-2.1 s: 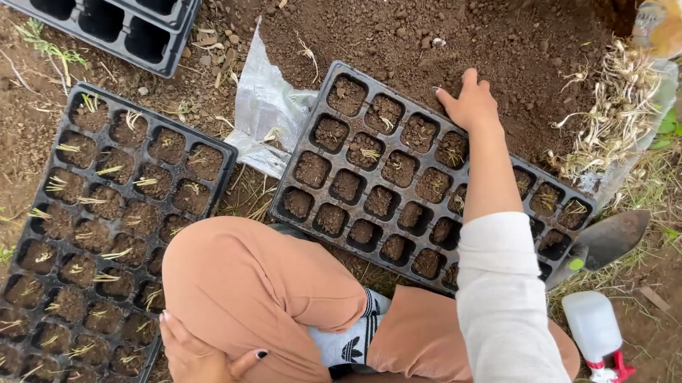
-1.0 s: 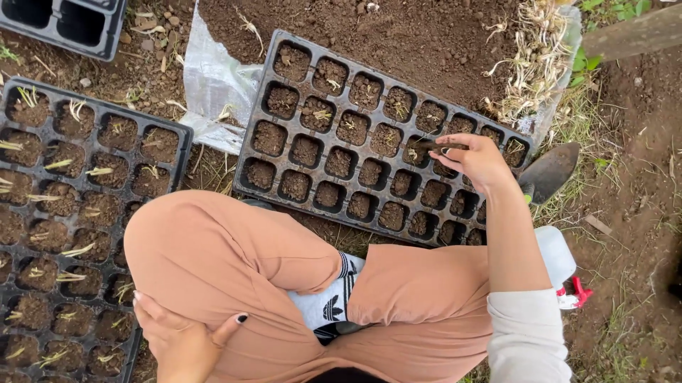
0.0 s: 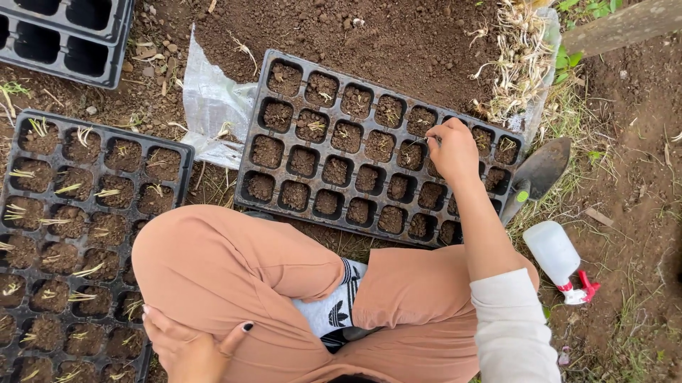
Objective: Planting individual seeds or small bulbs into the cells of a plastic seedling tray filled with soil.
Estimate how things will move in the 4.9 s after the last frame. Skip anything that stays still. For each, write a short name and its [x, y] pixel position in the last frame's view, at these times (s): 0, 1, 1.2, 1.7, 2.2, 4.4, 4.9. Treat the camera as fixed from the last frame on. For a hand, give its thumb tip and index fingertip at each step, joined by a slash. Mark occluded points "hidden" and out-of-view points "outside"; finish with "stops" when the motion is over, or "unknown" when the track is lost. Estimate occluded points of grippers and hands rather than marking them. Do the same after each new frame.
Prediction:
right hand: [432, 139]/[429, 135] [440, 176]/[435, 170] [415, 166]/[417, 159] [424, 165]/[426, 163] [444, 161]/[430, 162] [418, 152]/[410, 147] [416, 153]/[416, 159]

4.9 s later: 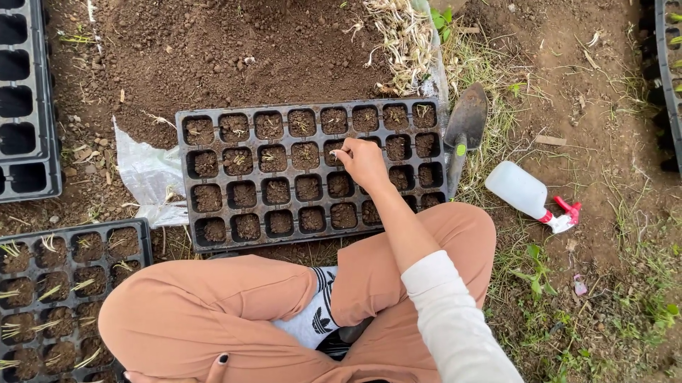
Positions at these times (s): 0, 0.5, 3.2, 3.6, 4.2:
small pale bulb with roots: hidden hidden [427, 51] [436, 63] [375, 149]
right hand: [341, 150]/[344, 156] [347, 146]/[346, 145] [432, 52]/[436, 44] [441, 61]/[440, 56] [382, 147]/[378, 146]

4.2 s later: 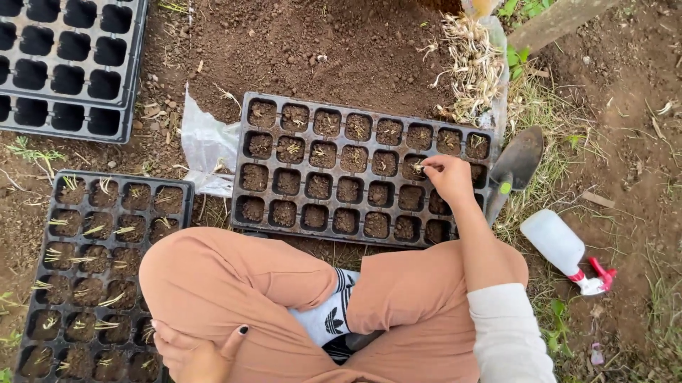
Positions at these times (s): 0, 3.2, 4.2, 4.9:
right hand: [426, 166]/[422, 165] [428, 160]/[417, 153] [431, 160]/[421, 155] [419, 151]/[414, 150]

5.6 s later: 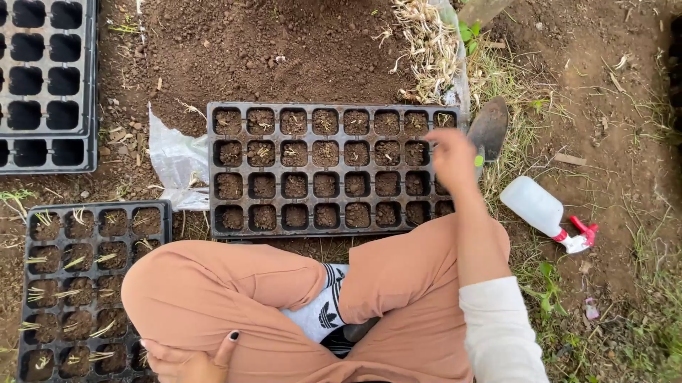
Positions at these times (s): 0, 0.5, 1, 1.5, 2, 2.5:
right hand: [443, 148]/[425, 139] [380, 177]/[392, 149] [391, 153]/[420, 127] [380, 152]/[407, 123] [360, 165]/[370, 132] [392, 163]/[399, 164]

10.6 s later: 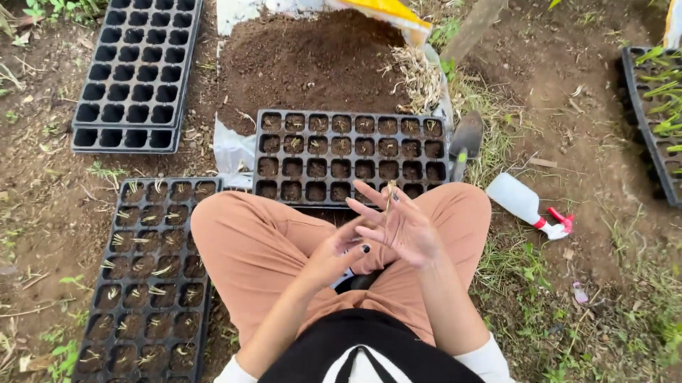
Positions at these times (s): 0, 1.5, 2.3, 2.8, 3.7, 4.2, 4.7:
small bulb with dry tan stem: [391, 193] [462, 172] [408, 161] hidden hidden [409, 155] [409, 155]
left hand: [367, 248]/[365, 217] [232, 198]/[233, 190] [277, 272]/[205, 254] [272, 276]/[202, 259] unknown
right hand: [389, 197]/[385, 200] [463, 170]/[461, 164] [410, 154]/[409, 156] [413, 155]/[412, 160] [333, 92]/[342, 87] [332, 89]/[330, 90] [425, 111]/[421, 110]

